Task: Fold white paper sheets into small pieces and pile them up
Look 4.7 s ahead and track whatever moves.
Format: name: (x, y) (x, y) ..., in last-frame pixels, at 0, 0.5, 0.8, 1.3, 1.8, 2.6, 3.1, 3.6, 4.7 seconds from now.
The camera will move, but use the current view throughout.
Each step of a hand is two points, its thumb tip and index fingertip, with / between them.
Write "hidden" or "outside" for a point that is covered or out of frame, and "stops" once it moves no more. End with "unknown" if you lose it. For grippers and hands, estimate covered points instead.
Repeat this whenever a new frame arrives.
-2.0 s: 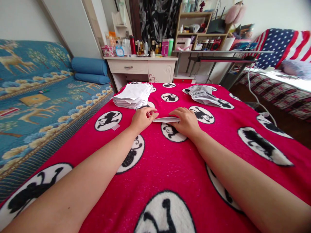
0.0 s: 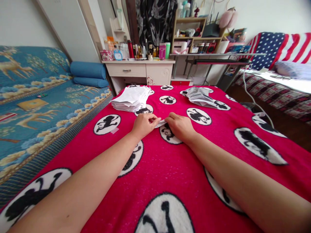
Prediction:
small folded white paper: (162, 123) (201, 108) (199, 105) (200, 101) (201, 103) hidden hidden hidden hidden
white printed paper sheet: (132, 95) (132, 95) (132, 95) (132, 95) (132, 95) (132, 95) (132, 95) (133, 95) (155, 114)
left hand: (160, 119)/(158, 121) (158, 118)/(157, 122) (158, 118)/(157, 122) (159, 118)/(158, 122) (159, 120)/(158, 122) (158, 120)/(158, 122) (159, 119)/(158, 121) (136, 108)/(135, 98) (142, 104)/(140, 103)
right hand: (168, 122)/(166, 122) (207, 110)/(208, 110) (205, 107)/(206, 107) (205, 103)/(206, 104) (204, 106)/(204, 108) (189, 115)/(186, 116) (188, 114)/(186, 115) (188, 115)/(186, 116) (183, 106)/(174, 107)

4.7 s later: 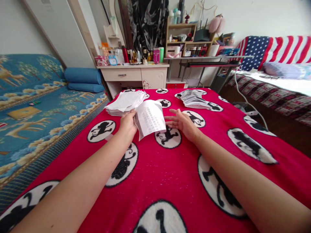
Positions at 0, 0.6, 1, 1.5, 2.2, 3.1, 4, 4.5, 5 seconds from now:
white printed paper sheet: (150, 118) (142, 120) (156, 107) (169, 122) (167, 131) (168, 131) (164, 118) (163, 117) (162, 119)
left hand: (137, 109)/(135, 108) (135, 107)/(132, 106) (141, 113)/(137, 110) (156, 133)/(160, 135) (151, 129)/(162, 127) (151, 130)/(161, 129) (152, 119)/(156, 119) (154, 124)/(148, 111) (158, 130)/(156, 123)
right hand: (176, 110)/(169, 111) (161, 120)/(147, 155) (179, 103)/(170, 103) (180, 118)/(178, 114) (180, 129)/(174, 123) (180, 132)/(174, 126) (176, 119)/(178, 124) (175, 118)/(177, 122) (171, 124)/(175, 118)

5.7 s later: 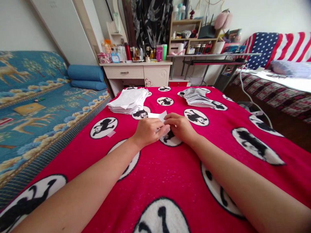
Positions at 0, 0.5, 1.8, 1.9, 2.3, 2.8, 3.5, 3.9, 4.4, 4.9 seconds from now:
white printed paper sheet: (159, 118) (162, 128) (166, 131) (166, 132) (167, 134) stops
left hand: (166, 127)/(162, 128) (158, 128)/(157, 122) (157, 125)/(157, 115) (155, 124)/(158, 120) (156, 126)/(157, 128) (159, 130)/(163, 128) (161, 132)/(165, 133) (161, 133)/(167, 134) (161, 135)/(166, 134) (163, 135)/(164, 134)
right hand: (169, 125)/(163, 127) (169, 126)/(167, 120) (170, 126)/(169, 119) (170, 126)/(168, 119) (169, 123)/(169, 124) (172, 124)/(177, 124) (166, 123)/(170, 128) (171, 130)/(169, 129) (171, 135)/(170, 135) (172, 134)/(171, 135)

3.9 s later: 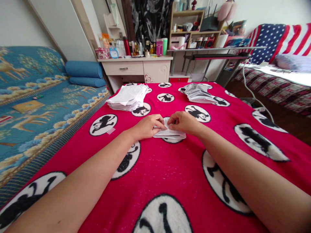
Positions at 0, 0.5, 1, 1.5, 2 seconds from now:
left hand: (162, 129)/(168, 131) (162, 132)/(166, 131) (163, 132)/(164, 131) (162, 129)/(166, 129) (161, 136)/(163, 133)
right hand: (172, 127)/(169, 126) (171, 131)/(170, 132) (173, 130)/(171, 132) (169, 127)/(165, 126) (171, 132)/(171, 133)

